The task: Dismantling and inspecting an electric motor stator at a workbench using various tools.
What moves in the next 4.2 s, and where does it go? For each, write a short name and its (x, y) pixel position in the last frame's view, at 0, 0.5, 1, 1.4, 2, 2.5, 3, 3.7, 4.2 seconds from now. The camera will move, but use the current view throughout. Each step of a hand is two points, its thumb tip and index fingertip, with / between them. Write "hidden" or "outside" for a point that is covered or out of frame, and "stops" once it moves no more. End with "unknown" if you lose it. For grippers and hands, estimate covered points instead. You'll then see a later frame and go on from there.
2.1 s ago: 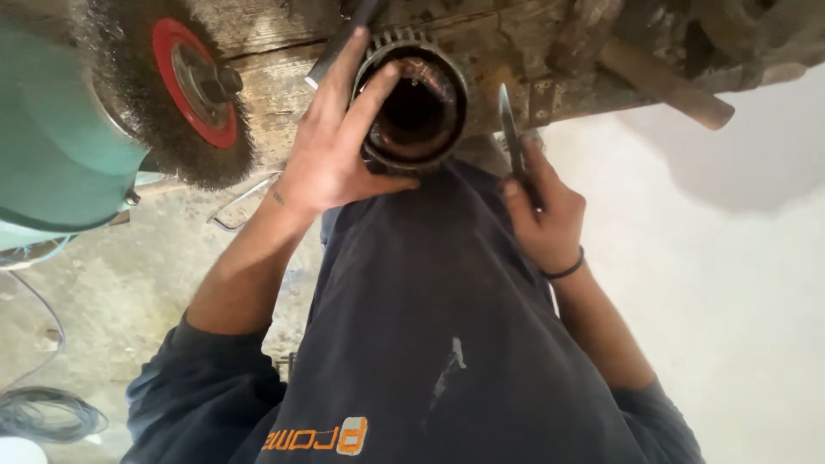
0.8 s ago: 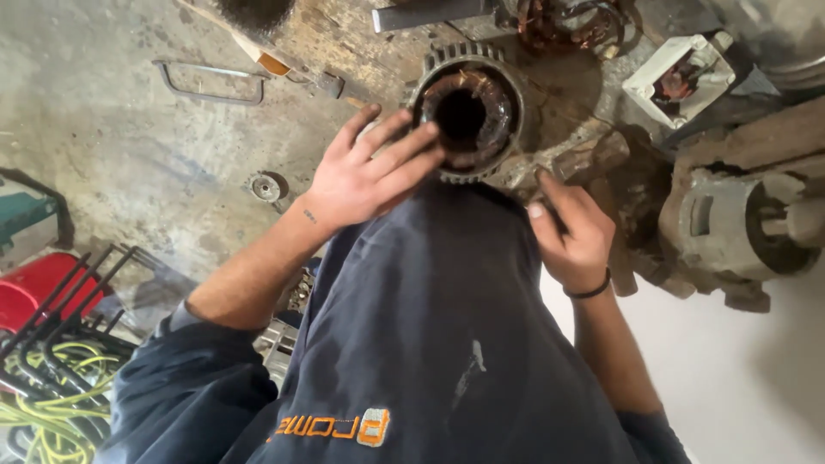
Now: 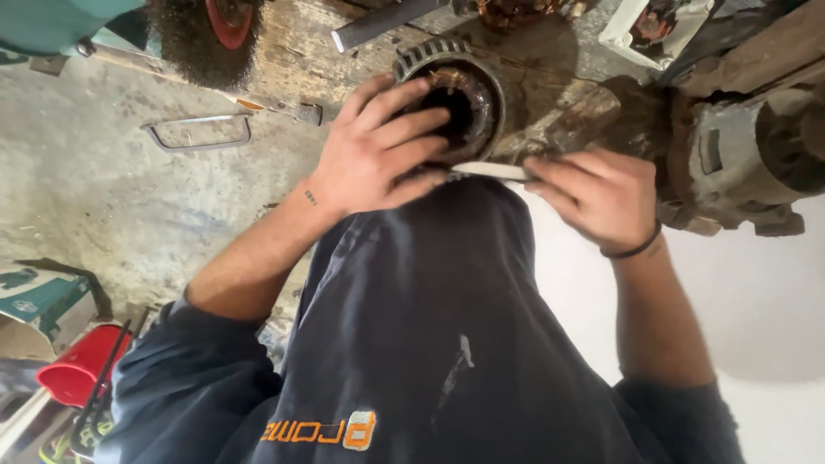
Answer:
black-handled knife: (518, 173) (508, 154) (518, 151) (515, 148) (514, 143) (532, 140) (567, 145) (540, 177) (509, 191)
left hand: (439, 178)/(439, 141) (450, 187)/(448, 141) (448, 188)/(446, 145) (446, 190)/(445, 147) (444, 192)/(445, 148) (443, 189)/(443, 148) (470, 155)/(459, 139) (447, 161)/(460, 155) (454, 165)/(475, 148)
right hand: (527, 183)/(533, 158) (512, 163)/(519, 140) (518, 159)/(526, 138) (519, 155)/(530, 134) (517, 148)/(527, 128) (529, 145)/(544, 123) (566, 153)/(583, 133) (544, 183)/(558, 166) (517, 204)/(526, 187)

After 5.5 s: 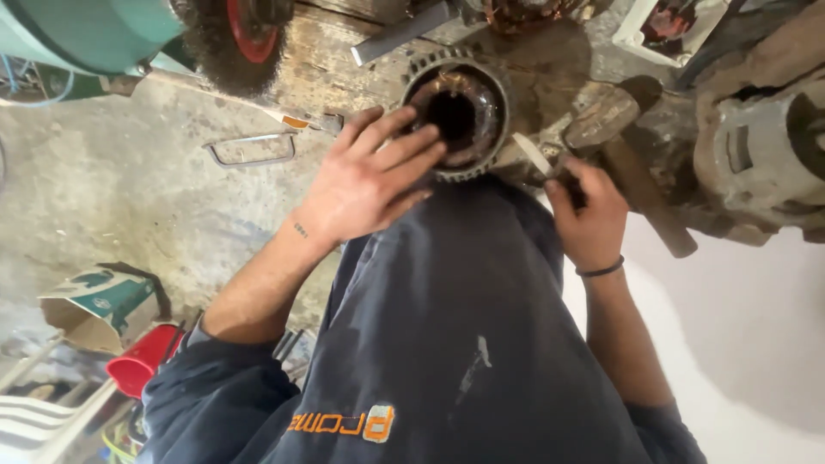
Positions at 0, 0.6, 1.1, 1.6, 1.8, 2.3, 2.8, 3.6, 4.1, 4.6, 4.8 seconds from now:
finned motor stator with copper windings: (454, 113) (449, 114) (449, 114) (445, 112) (439, 108) (429, 110) (433, 104) (436, 107) (437, 113) (446, 114) (448, 116)
black-handled knife: (549, 170) (540, 136) (529, 134) (496, 182) hidden hidden hidden hidden hidden (533, 135) (540, 130)
left hand: (421, 193)/(436, 145) (433, 200)/(440, 135) (406, 199)/(417, 145) (402, 181)/(391, 126) (400, 182)/(383, 129) (402, 176)/(384, 123) (402, 175)/(385, 118) (403, 177)/(386, 118) (412, 161)/(405, 101) (421, 111)/(417, 84) (421, 105)/(419, 78)
right hand: (551, 182)/(562, 162) (533, 153)/(550, 126) (524, 147)/(537, 130) (470, 157)/(468, 148) (431, 143)/(426, 136) (433, 134)/(430, 140) (408, 155)/(401, 141) (404, 157)/(398, 139) (445, 145)/(458, 134) (481, 153)/(494, 144) (477, 153)/(487, 144)

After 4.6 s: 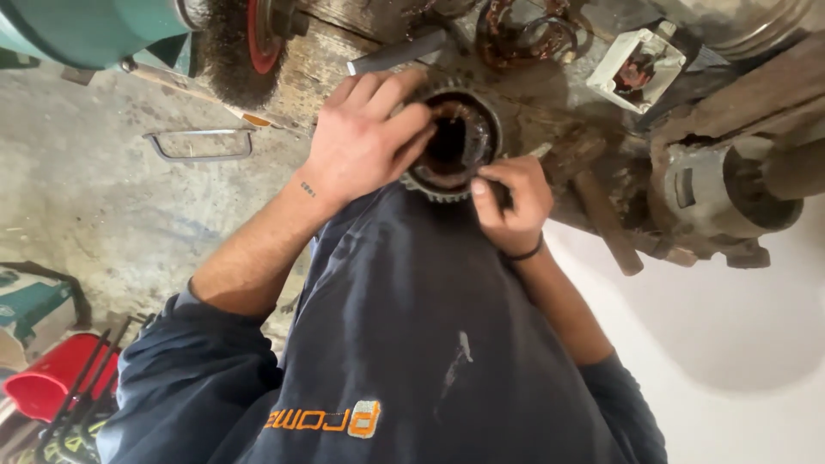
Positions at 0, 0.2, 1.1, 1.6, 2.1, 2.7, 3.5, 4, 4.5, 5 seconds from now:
black-handled knife: (526, 165) (532, 161) hidden hidden hidden (507, 182) (504, 127) (504, 121) (501, 127) (502, 129)
left hand: (427, 135)/(426, 110) (428, 129)/(430, 105) (426, 121)/(423, 99) (420, 135)/(419, 111) (425, 137)/(441, 105) (452, 127)/(459, 109) (450, 130)/(443, 74) (447, 131)/(445, 75) (444, 132)/(452, 79) (439, 136)/(450, 90)
right hand: (476, 177)/(489, 170) (472, 177)/(484, 170) (471, 140)/(483, 114) (450, 142)/(447, 138) (533, 188)/(529, 170) (501, 197)/(514, 173) (531, 153)/(513, 116) (536, 141)/(510, 107) (539, 146)/(511, 117) (550, 133)/(515, 119)

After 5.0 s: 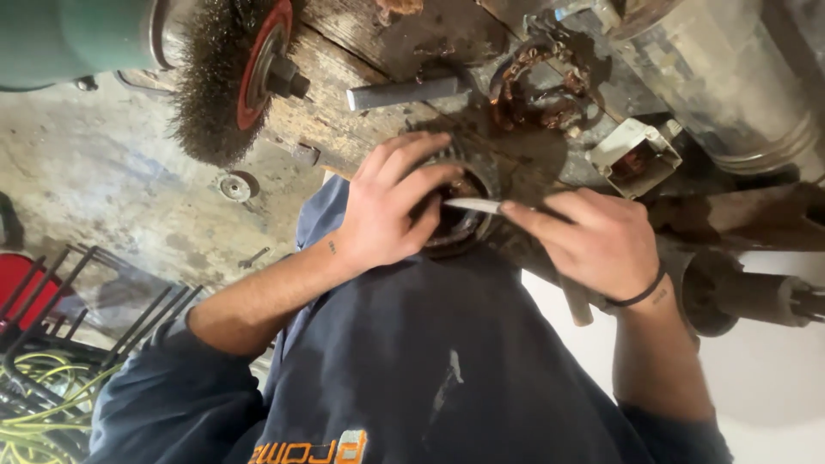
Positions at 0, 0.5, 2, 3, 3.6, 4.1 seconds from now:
finned motor stator with copper windings: (447, 198) (440, 191) (435, 172) (435, 172) (435, 172) hidden
black-handled knife: (495, 208) (517, 246) (495, 201) hidden hidden hidden
left hand: (431, 202)/(452, 167) (451, 197)/(462, 180) (298, 186)/(301, 170) (292, 233)/(288, 219) (148, 240)/(159, 234) (213, 348)/(222, 344)
right hand: (540, 222)/(509, 205) (532, 261)/(533, 244) (487, 217)/(504, 203) (476, 230)/(488, 207) (264, 309)/(262, 296) (94, 314)/(85, 301)

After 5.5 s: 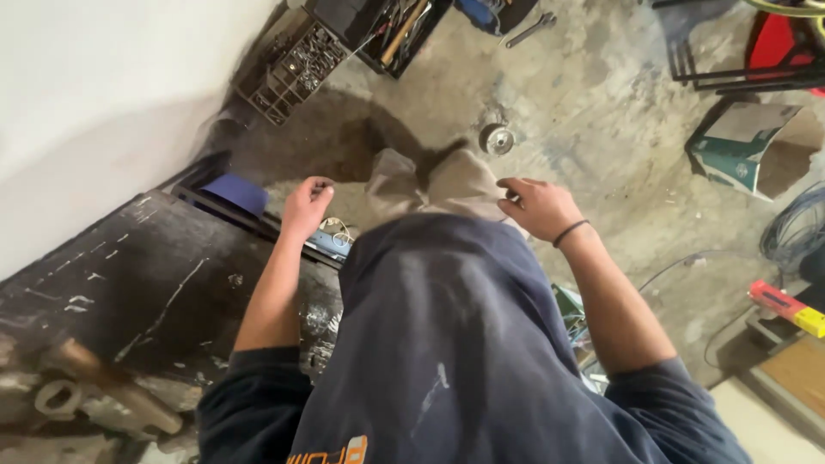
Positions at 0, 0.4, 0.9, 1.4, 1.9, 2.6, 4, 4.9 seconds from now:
finned motor stator with copper windings: (276, 456) (276, 456) (276, 456) (276, 456) (276, 456) (276, 456) (287, 447) (277, 410)
blue-handled long screwdriver: hidden hidden hidden (426, 39) (407, 53) (423, 209) (198, 446) outside
left hand: (330, 189)/(327, 185) (337, 219)/(327, 216) (349, 274)/(345, 279) (372, 252)/(370, 252) (370, 191)/(356, 179) (392, 261)/(385, 256) outside outside
right hand: (500, 202)/(499, 184) (445, 121)/(446, 117) (428, 42)/(435, 35) (434, 41)/(441, 36) (448, 79)/(453, 78) (435, 204)/(426, 200) (179, 446)/(174, 458) outside

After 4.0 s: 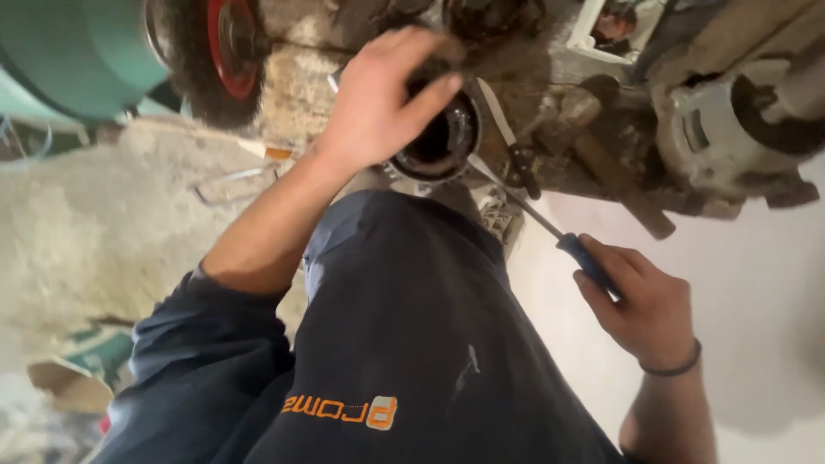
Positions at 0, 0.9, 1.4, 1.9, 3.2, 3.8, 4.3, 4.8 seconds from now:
blue-handled long screwdriver: (557, 235) (557, 236) (538, 218) (547, 225) (551, 235) (547, 236) (542, 243) (541, 248)
left hand: (449, 78)/(448, 47) (479, 89)/(457, 65) (480, 85)/(461, 71) (482, 78)/(453, 70) (475, 79)/(444, 74) (477, 81)/(443, 79) (475, 79)/(446, 70) (473, 74)/(446, 71)
right hand: (577, 277)/(584, 241) (591, 301)/(584, 247) (578, 301)/(571, 231) (588, 299)/(573, 240) (583, 286)/(583, 261) (579, 293)/(573, 244) (570, 300)/(569, 250) (564, 287)/(568, 256)

